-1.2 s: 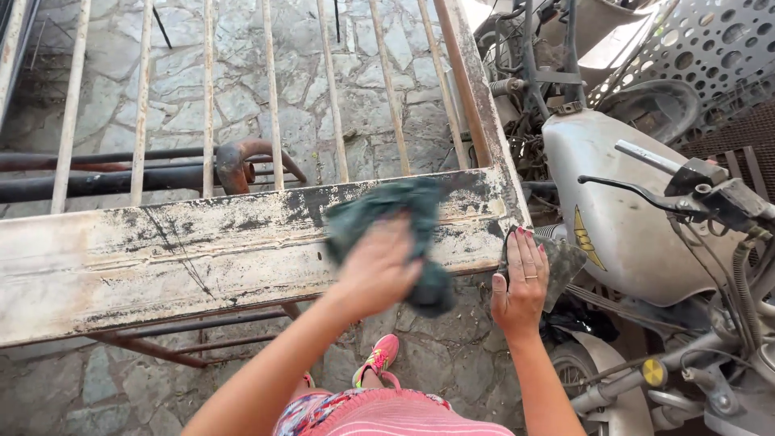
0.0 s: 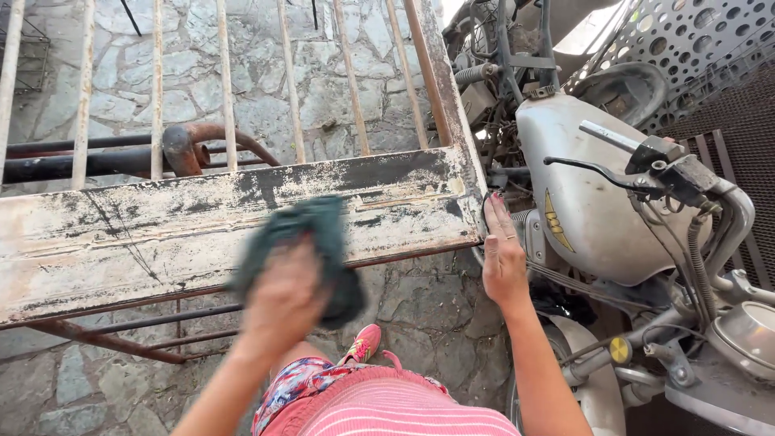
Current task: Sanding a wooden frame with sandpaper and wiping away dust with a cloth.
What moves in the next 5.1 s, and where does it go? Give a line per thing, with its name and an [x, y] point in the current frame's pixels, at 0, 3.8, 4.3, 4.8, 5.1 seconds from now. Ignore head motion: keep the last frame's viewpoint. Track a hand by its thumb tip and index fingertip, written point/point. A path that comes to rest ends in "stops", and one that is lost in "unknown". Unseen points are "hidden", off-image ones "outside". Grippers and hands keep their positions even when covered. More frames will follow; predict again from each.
dark green cloth: [300, 257] [48, 218] [48, 218] [48, 218] [45, 209]
dark piece of sandpaper: [494, 199] [442, 248] [449, 247] [432, 241] [407, 245]
right hand: [490, 236]/[488, 202] [368, 287]/[403, 240] [372, 275]/[410, 236] [362, 272]/[413, 230] [335, 281]/[380, 236]

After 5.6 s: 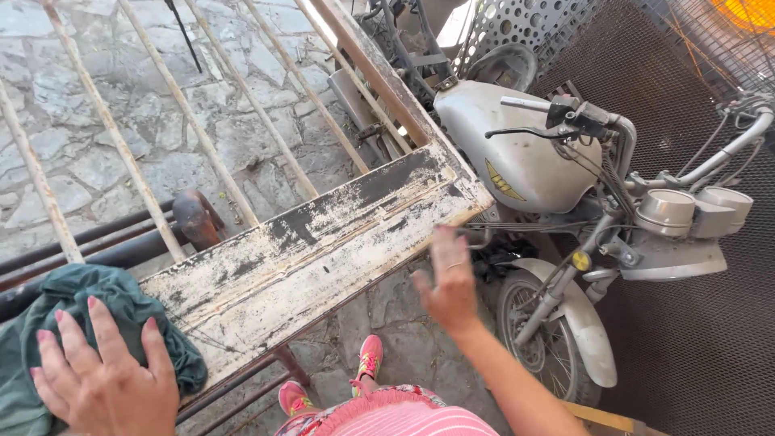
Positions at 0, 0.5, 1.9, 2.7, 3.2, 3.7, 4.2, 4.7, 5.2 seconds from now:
dark green cloth: [97, 339] [90, 352] [62, 369] [42, 382] [43, 383] [54, 374] [70, 366] [89, 352] [107, 342]
dark piece of sandpaper: [459, 236] [449, 250] [403, 291] [365, 304] [357, 307] [392, 278] [384, 283] [381, 299] [454, 250]
left hand: [150, 322]/[92, 303] [159, 324]/[91, 316] [159, 332]/[93, 321] [157, 335]/[90, 324] [155, 337]/[87, 326] [160, 333]/[95, 322] stops
right hand: [416, 270]/[433, 231] [404, 282]/[421, 244] [343, 326]/[356, 286] [306, 346]/[328, 296] [297, 365]/[313, 313] [357, 307]/[365, 275] [347, 330]/[353, 295] [324, 367]/[332, 317] [409, 280]/[415, 251]

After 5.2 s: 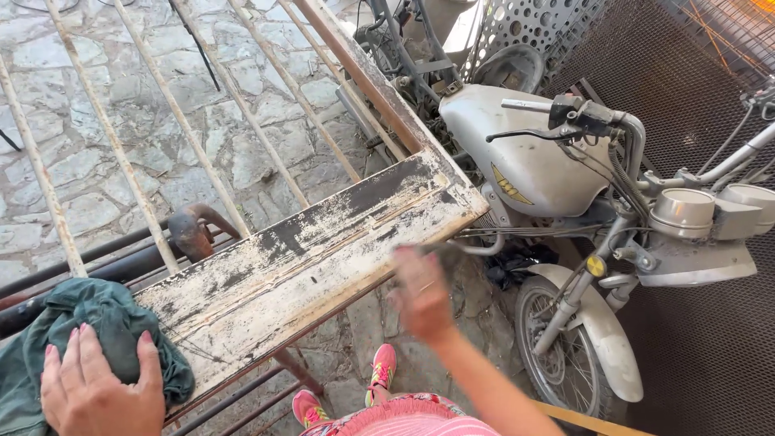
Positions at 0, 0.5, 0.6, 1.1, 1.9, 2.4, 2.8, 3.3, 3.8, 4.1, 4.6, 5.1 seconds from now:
dark green cloth: [91, 349] [106, 347] [116, 344] [170, 328] [441, 204] [226, 354] [359, 265] [420, 241] [142, 379] [149, 369] [137, 374] [137, 372]
dark piece of sandpaper: [438, 258] [497, 227] [485, 219] hidden hidden hidden hidden hidden [456, 234] [469, 233] [478, 220] [478, 217]
right hand: [393, 288]/[398, 259] [448, 247]/[453, 222] [450, 248]/[453, 223] [484, 227]/[480, 203] [505, 210]/[486, 200] [508, 209]/[489, 191] [510, 211]/[487, 194] [512, 207]/[486, 191] [437, 272]/[438, 239] [442, 261]/[440, 232] [453, 244]/[452, 218] [453, 244]/[448, 219]

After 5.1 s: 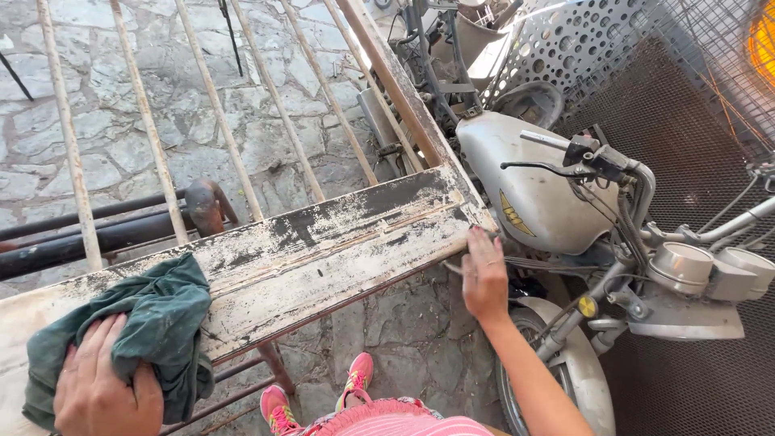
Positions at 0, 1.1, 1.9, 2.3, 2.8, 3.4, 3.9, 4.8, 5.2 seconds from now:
dark green cloth: [127, 339] [129, 333] [124, 335] [124, 339] [128, 341] [131, 337] [131, 340] outside outside
dark piece of sandpaper: [489, 237] [491, 242] [487, 250] [412, 286] [435, 278] [409, 281] [402, 302] [312, 324] [276, 353]
left hand: [134, 358]/[118, 316] [143, 358]/[121, 315] [139, 359]/[120, 317] [136, 359]/[116, 318] [144, 357]/[120, 317] [149, 357]/[125, 315] [145, 357]/[121, 317] outside outside
right hand: [460, 260]/[459, 235] [459, 263]/[470, 235] [438, 270]/[461, 238] [341, 328]/[369, 274] [365, 308]/[394, 265] [362, 309]/[391, 266] [334, 322]/[363, 282] [259, 362]/[270, 321] [215, 384]/[227, 342]

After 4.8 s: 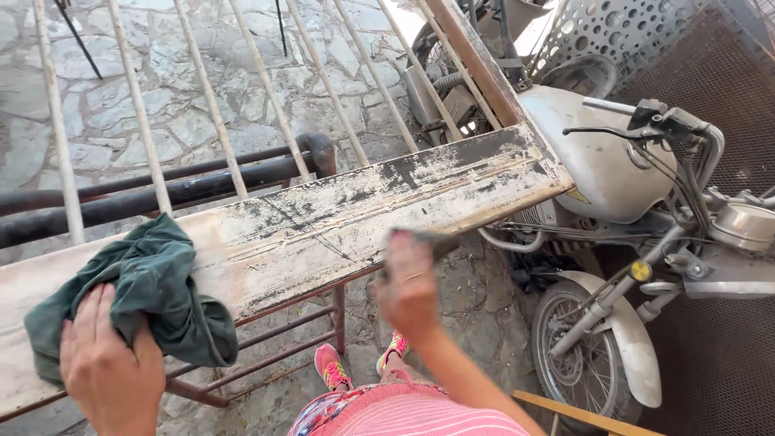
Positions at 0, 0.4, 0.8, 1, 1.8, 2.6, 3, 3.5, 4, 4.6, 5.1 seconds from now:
dark green cloth: [136, 300] [137, 303] [136, 308] [137, 309] [139, 305] [103, 308] [105, 306] [96, 308] [104, 307] stops
dark piece of sandpaper: [429, 246] [400, 268] [365, 280] [416, 270] [371, 285] [321, 292] [329, 286] [257, 311] [274, 319] [279, 312] [282, 310]
left hand: [142, 317]/[110, 285] [141, 316]/[110, 287] [137, 320]/[107, 289] [141, 320]/[109, 290] [148, 303]/[112, 283] [104, 348]/[78, 300] [111, 347]/[78, 299] [103, 347]/[73, 301] [111, 348]/[75, 300] [117, 347]/[79, 299] [120, 349]/[80, 300]
right hand: [381, 277]/[394, 241] [347, 293]/[362, 256] [308, 325]/[317, 277] [357, 306]/[364, 265] [312, 318]/[321, 277] [279, 317]/[289, 285] [289, 312]/[307, 279] [210, 346]/[218, 305] [205, 350]/[219, 312] [208, 343]/[226, 303] [219, 340]/[224, 304]

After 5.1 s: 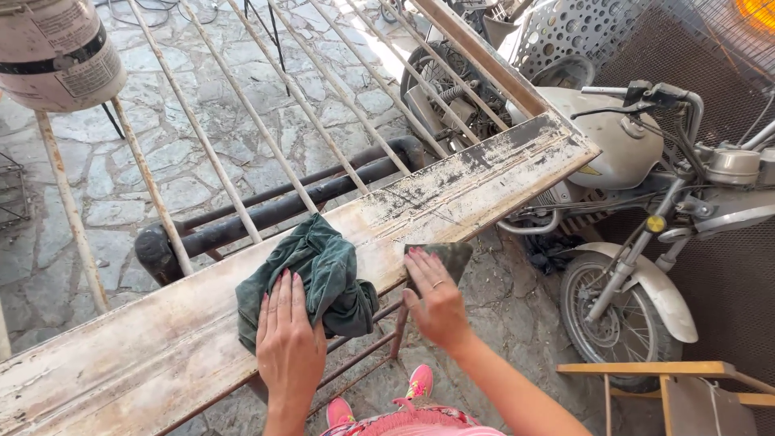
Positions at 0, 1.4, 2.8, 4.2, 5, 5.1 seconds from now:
dark green cloth: [308, 281] [307, 280] [306, 283] [299, 319] [413, 239] [435, 229]
dark piece of sandpaper: [444, 260] [438, 261] [500, 228] [562, 192] [597, 171] [596, 174]
left hand: [319, 315]/[294, 276] [316, 315]/[294, 276] [311, 312]/[293, 274] [321, 347]/[312, 309] [441, 263]/[447, 226] [462, 251]/[467, 219]
right hand: [396, 295]/[398, 264] [394, 294]/[402, 262] [466, 247]/[462, 224] [531, 203]/[533, 184] [568, 174]/[562, 160] [566, 169]/[563, 155]

